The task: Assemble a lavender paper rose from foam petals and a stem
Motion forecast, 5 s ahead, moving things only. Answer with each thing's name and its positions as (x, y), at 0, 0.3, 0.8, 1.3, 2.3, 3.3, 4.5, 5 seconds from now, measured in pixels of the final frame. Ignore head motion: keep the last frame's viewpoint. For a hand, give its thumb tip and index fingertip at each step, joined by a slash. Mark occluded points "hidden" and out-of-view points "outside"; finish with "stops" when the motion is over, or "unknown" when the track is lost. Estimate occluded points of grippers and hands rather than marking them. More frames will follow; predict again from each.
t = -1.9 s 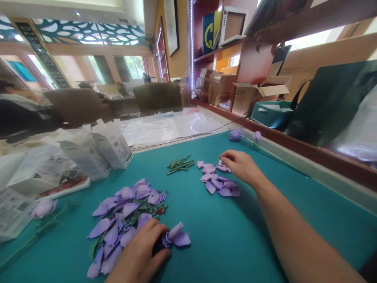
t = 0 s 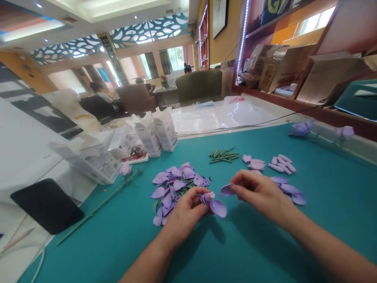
lavender rose head: (210, 200) (212, 205) (212, 206) (213, 207) (216, 210) (216, 209) (211, 199) (206, 190)
small purple petal: (227, 190) (222, 193) (220, 194) (217, 197) (216, 200) (216, 198) (213, 190) (208, 181)
left hand: (215, 203)/(211, 194) (211, 203)/(213, 194) (207, 204)/(213, 194) (208, 204)/(214, 196) (207, 208)/(217, 199) (216, 210)/(222, 199) (214, 204)/(217, 193) (212, 196)/(209, 189)
right hand: (230, 186)/(231, 191) (230, 193)/(227, 197) (230, 194)/(227, 200) (227, 197)/(226, 204) (226, 198)/(224, 208) (224, 195)/(218, 200) (218, 210)/(216, 211) (268, 158)/(261, 159)

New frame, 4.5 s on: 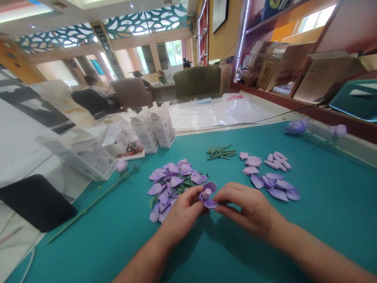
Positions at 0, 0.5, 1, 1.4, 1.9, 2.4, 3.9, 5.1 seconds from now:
lavender rose head: (207, 195) (203, 187) (203, 186) (203, 188) (199, 188) (198, 187) (201, 187) (204, 189)
small purple petal: (210, 186) (205, 178) (204, 178) (203, 179) (196, 181) (194, 185) (197, 190) (199, 191)
small purple petal: hidden hidden hidden hidden (264, 164) (231, 193) (210, 203) (210, 202)
left hand: (211, 200)/(214, 189) (209, 192)/(206, 185) (208, 194)/(204, 185) (209, 193)/(206, 188) (208, 194)/(203, 186) (209, 200)/(205, 191) (205, 196)/(207, 193) (206, 196)/(209, 191)
right hand: (215, 206)/(213, 207) (265, 155)/(258, 156) (276, 172)/(271, 172) (272, 172)/(267, 172) (270, 167)/(267, 168) (232, 186)/(232, 190) (215, 210)/(214, 212) (216, 210)/(213, 212)

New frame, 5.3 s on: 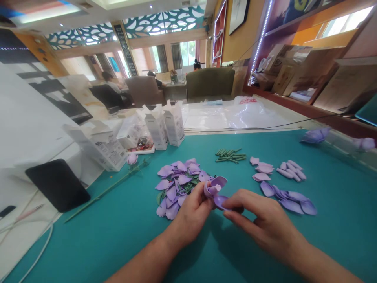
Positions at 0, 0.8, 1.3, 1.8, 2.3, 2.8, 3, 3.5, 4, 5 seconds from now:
lavender rose head: (214, 189) (216, 190) (219, 194) (219, 197) (221, 200) (221, 200) (227, 212) (233, 225) (231, 222) (197, 169)
small purple petal: (210, 190) (212, 192) (212, 193) (211, 196) (212, 199) (212, 198) hidden hidden hidden hidden
small purple petal: (221, 202) (222, 202) (224, 204) (221, 205) (223, 207) (222, 207) (228, 220) (232, 235) (228, 230) hidden
left hand: (218, 196)/(220, 191) (217, 196)/(221, 192) (221, 198)/(223, 191) (221, 197)/(223, 192) (224, 198)/(226, 195) (226, 199)/(226, 197) (234, 212)/(235, 215) (237, 238)/(234, 241) (236, 236)/(235, 232) (206, 185)/(209, 178)
right hand: (227, 210)/(224, 213) (228, 210)/(224, 213) (229, 207)/(226, 205) (234, 200)/(234, 200) (234, 195)/(225, 193) (236, 196)/(224, 194) (240, 195)/(226, 196) (231, 205)/(226, 213) (232, 202)/(225, 211) (229, 198)/(222, 194)

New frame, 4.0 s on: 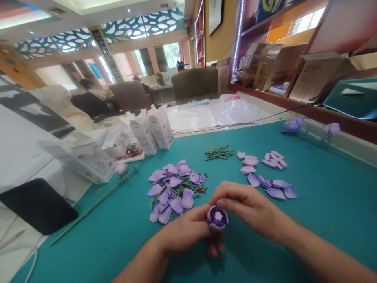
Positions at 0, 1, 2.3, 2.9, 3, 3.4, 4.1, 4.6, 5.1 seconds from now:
lavender rose head: (218, 218) (183, 171) (166, 178) (162, 175) (163, 176) (164, 176) (159, 176) (159, 176) (162, 179)
large lavender petal: (195, 177) hidden (192, 179) (187, 179) (185, 175) (171, 184) (161, 195) (165, 193) (167, 194)
left hand: (224, 231)/(224, 227) (193, 186)/(196, 178) (173, 187)/(174, 181) (170, 185)/(171, 180) (169, 185)/(171, 180) (167, 187)/(171, 179) (164, 183)/(167, 178) stops
right hand: (216, 198)/(211, 208) (219, 194)/(213, 192) (194, 177)/(193, 171) (190, 173)/(191, 177) (190, 171)/(191, 174) (176, 182)/(178, 184) (162, 193)/(173, 194) (166, 190)/(174, 192) (167, 191)/(175, 191)

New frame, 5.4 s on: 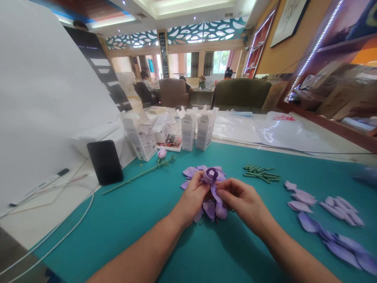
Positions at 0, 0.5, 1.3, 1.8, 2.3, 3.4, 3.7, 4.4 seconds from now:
lavender rose head: (211, 175) (199, 167) (202, 168) (202, 169) (204, 169) (213, 176) (215, 177) (218, 178)
large lavender petal: (216, 194) (210, 183) (210, 185) (212, 187) (212, 189) (216, 197) (218, 199) (220, 202)
large lavender petal: (221, 211) (221, 211) (221, 207) (220, 206) (219, 205) (226, 189) stops
left hand: (215, 181)/(214, 178) (204, 177)/(206, 171) (206, 179)/(208, 174) (208, 180)/(209, 175) (209, 181)/(210, 176) (218, 184)/(220, 179) (220, 185)/(222, 179) (222, 188)/(224, 183)
right hand: (214, 189)/(217, 193) (239, 179)/(235, 178) (226, 208)/(231, 213) (220, 208)/(229, 214) (224, 204)/(227, 210) (228, 185)/(229, 186) stops

